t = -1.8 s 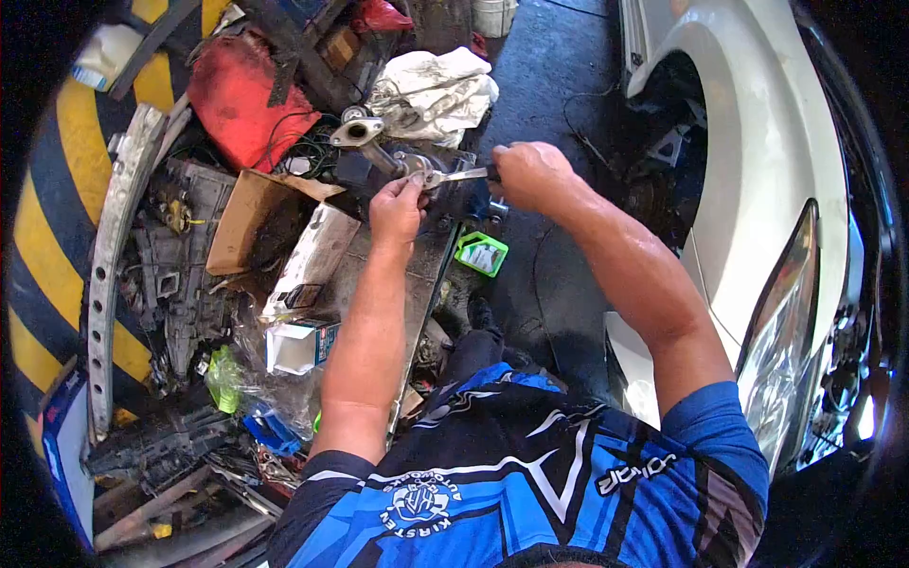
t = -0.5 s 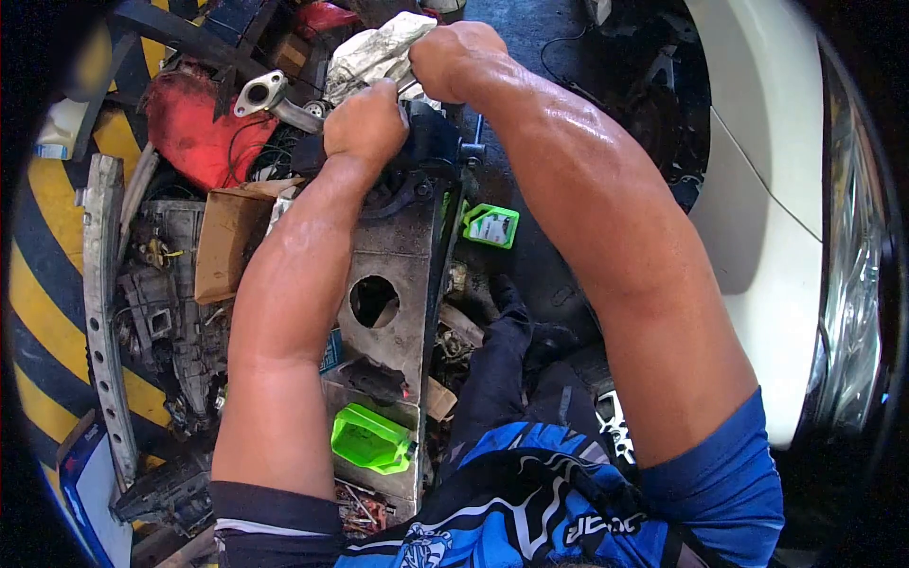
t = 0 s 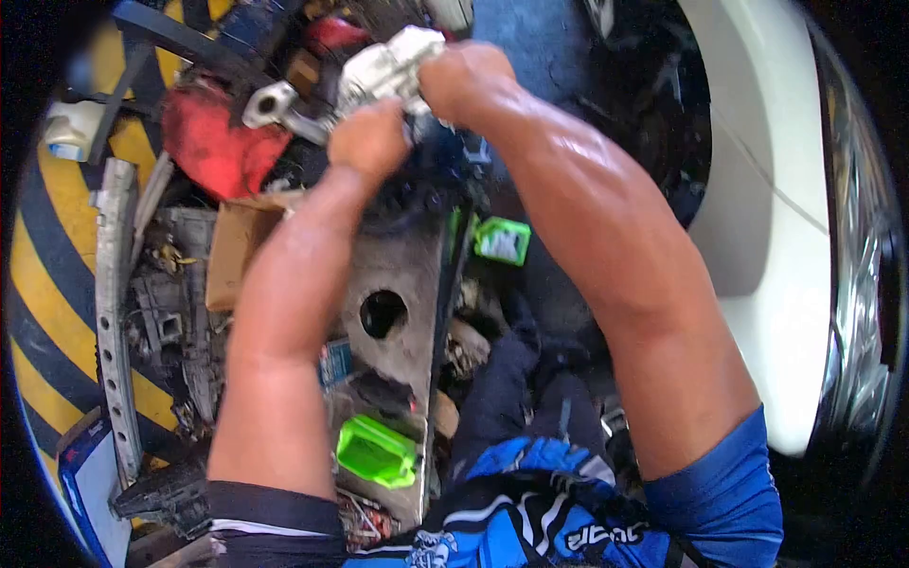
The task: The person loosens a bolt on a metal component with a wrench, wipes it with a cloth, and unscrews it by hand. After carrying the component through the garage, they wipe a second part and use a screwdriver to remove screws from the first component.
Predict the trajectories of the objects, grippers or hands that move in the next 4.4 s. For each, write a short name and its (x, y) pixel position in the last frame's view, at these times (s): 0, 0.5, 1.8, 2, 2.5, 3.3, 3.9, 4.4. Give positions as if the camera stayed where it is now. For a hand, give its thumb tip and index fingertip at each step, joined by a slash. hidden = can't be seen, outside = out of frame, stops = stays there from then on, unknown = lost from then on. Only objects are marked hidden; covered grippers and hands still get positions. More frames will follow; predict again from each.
ratchet wrench with black grip: (413, 104) (390, 88) (367, 92) (368, 86) (381, 63) (384, 99) (356, 81) (360, 65)
left hand: (402, 117)/(396, 112) (291, 139)/(286, 136) (331, 127)/(324, 127) (336, 123)/(319, 135) (391, 80)/(370, 74) (380, 102)/(371, 105) (364, 91)/(349, 96) (370, 79)/(365, 78)
right hand: (452, 87)/(447, 82) (427, 72)/(428, 68) (393, 67)/(392, 68) (394, 61)/(390, 60) (402, 62)/(402, 56) (396, 81)/(397, 81) (370, 66)/(371, 68) (376, 50)/(378, 55)

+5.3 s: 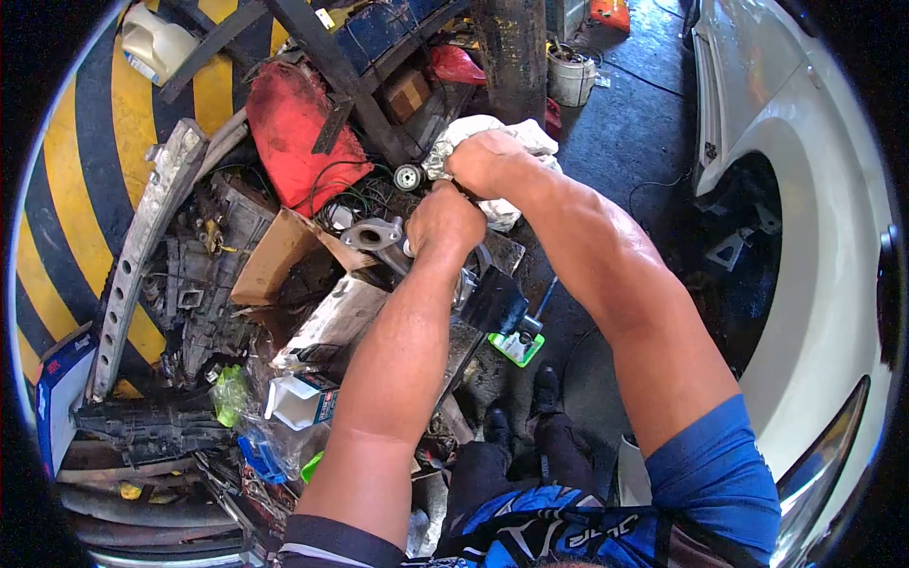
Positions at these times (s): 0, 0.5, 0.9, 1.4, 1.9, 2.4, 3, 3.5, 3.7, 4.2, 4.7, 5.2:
ratchet wrench with black grip: (453, 185) (471, 190) (476, 198) (484, 208) (467, 207) (446, 199) (491, 292) (481, 266) (486, 279) (497, 264) (488, 262) (481, 293)
left hand: (465, 209)/(451, 202) (477, 214)/(467, 203) (476, 217)/(464, 208) (483, 220)/(470, 207) (473, 230)/(459, 215) (437, 294)/(419, 280) (433, 290)/(438, 296) (436, 301)/(435, 302) (438, 306)/(429, 293) (469, 280)/(465, 275) (467, 281)/(459, 275) (455, 307)/(445, 310)
right hand: (467, 176)/(468, 175) (491, 189)/(491, 185) (491, 193)/(489, 189) (501, 204)/(499, 198) (486, 205)/(484, 196) (484, 190)/(481, 178) (537, 298)/(539, 291) (517, 251)/(513, 236) (527, 268)/(525, 254) (533, 259)/(531, 245) (525, 263)/(524, 250) (568, 227)/(584, 226)

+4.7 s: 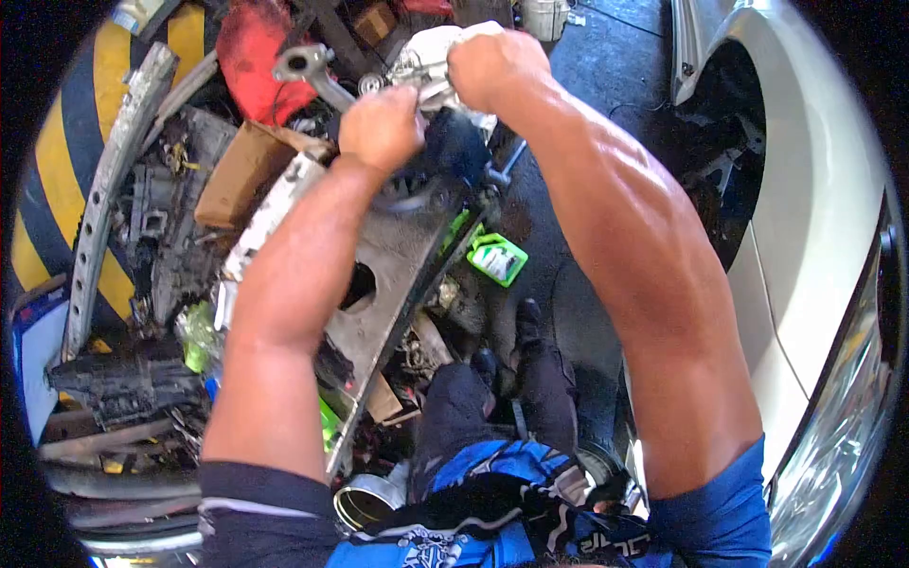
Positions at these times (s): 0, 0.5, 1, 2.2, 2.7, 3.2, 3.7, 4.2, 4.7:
ratchet wrench with black grip: (435, 89) (422, 99) (317, 150) (364, 130) (339, 125) (331, 125) (328, 118) (319, 113) (327, 76)
metal valve component with flanged pipe: (337, 95) (337, 95) (372, 132) (381, 122) (373, 117) (378, 123) (378, 124) (375, 122) (377, 96)
bench vise handle: (511, 160) (511, 160) (514, 180) (490, 223) (497, 233) (498, 240) (498, 236) (524, 161) (514, 175)
left hand: (414, 114)/(406, 110) (394, 114)/(383, 117) (340, 137)/(343, 132) (377, 123)/(369, 127) (366, 108)/(362, 114) (364, 111)/(356, 115) (367, 108)/(359, 110) (367, 104)/(356, 105) (362, 69)/(347, 62)
right hand: (471, 80)/(473, 77) (529, 95)/(548, 101) (519, 151)/(527, 157) (465, 244)/(478, 256) (476, 237)/(478, 237) (482, 241)/(485, 237) (488, 235)/(494, 221) (530, 114)/(527, 91) (482, 238)/(475, 217)

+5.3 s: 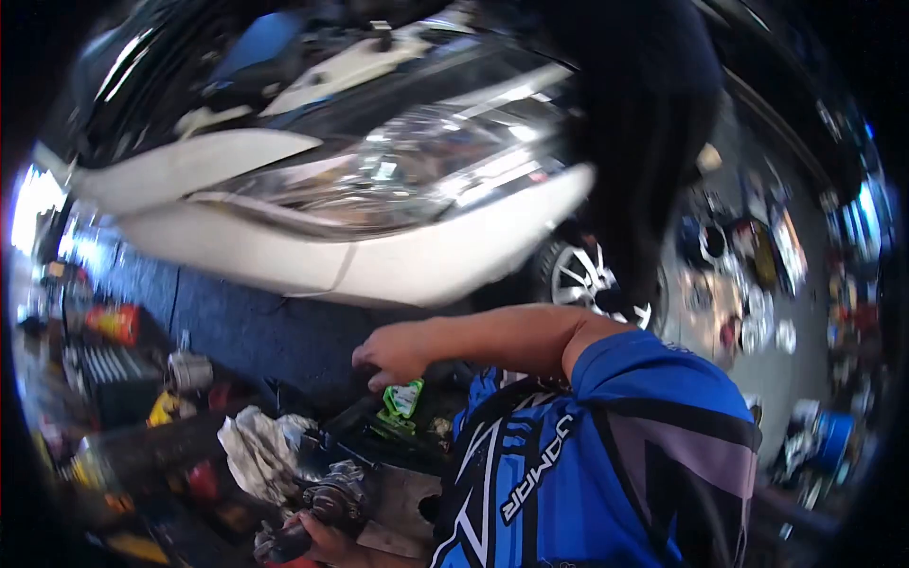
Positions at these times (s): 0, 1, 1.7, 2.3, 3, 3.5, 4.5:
ratchet wrench with black grip: (294, 542) hidden (713, 233) (742, 101) (695, 75) (670, 40) hidden
metal valve component with flanged pipe: (324, 508) (486, 282) (717, 243) (751, 131) (703, 84) (675, 46) outside
left hand: (299, 511)/(284, 514) (478, 269)/(463, 234) (718, 240)/(723, 231) (751, 120)/(749, 119) (702, 79)/(695, 76) (674, 43)/(665, 35) outside
right hand: (377, 391)/(360, 367) (577, 273)/(571, 279) (721, 283)/(714, 283) (785, 360)/(780, 367) (765, 169)/(763, 173) (734, 135)/(735, 140) outside/(610, 0)

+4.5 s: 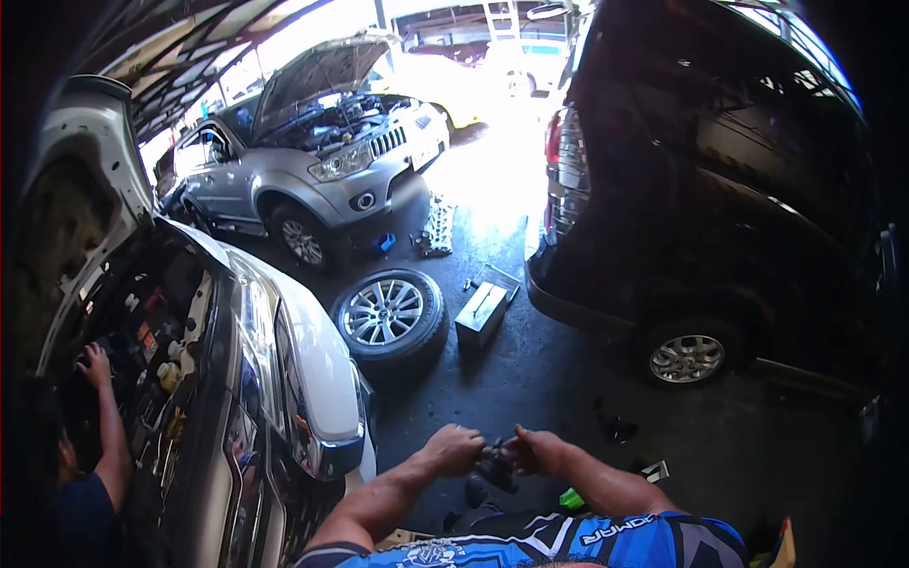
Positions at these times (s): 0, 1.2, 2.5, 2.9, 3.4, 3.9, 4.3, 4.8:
ratchet wrench with black grip: hidden hidden hidden hidden (227, 215) (223, 234) (193, 246) (180, 250)
metal valve component with flanged pipe: (496, 463) hidden (302, 185) (254, 191) (236, 211) (222, 223) (211, 218) (197, 225)
left hand: (476, 457)/(474, 450) (389, 272)/(388, 264) (298, 181)/(296, 181) (260, 183)/(259, 183) (238, 210)/(241, 208) (218, 238)/(217, 233) (196, 243)/(197, 244) (183, 248)/(183, 250)
right hand: (519, 429)/(506, 448) (300, 243)/(308, 251) (301, 187)/(296, 194) (264, 194)/(260, 197) (239, 211)/(239, 214) (224, 224)/(222, 227) (212, 221)/(210, 222) (197, 225)/(198, 229)

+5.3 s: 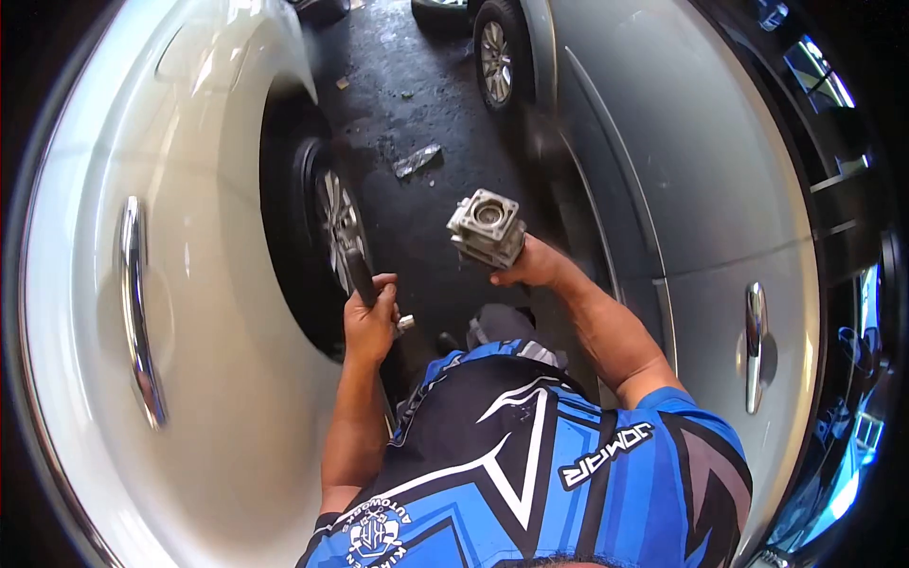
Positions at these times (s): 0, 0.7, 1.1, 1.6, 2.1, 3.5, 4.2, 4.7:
ratchet wrench with black grip: (369, 293) (368, 42) outside outside outside outside outside outside
metal valve component with flanged pipe: (490, 239) (401, 45) outside outside outside outside outside outside
left hand: (391, 282)/(395, 277) (381, 49)/(381, 51) outside outside outside outside outside outside
right hand: (495, 280)/(477, 249) (418, 48)/(417, 46) (388, 3)/(390, 2) outside outside outside outside outside

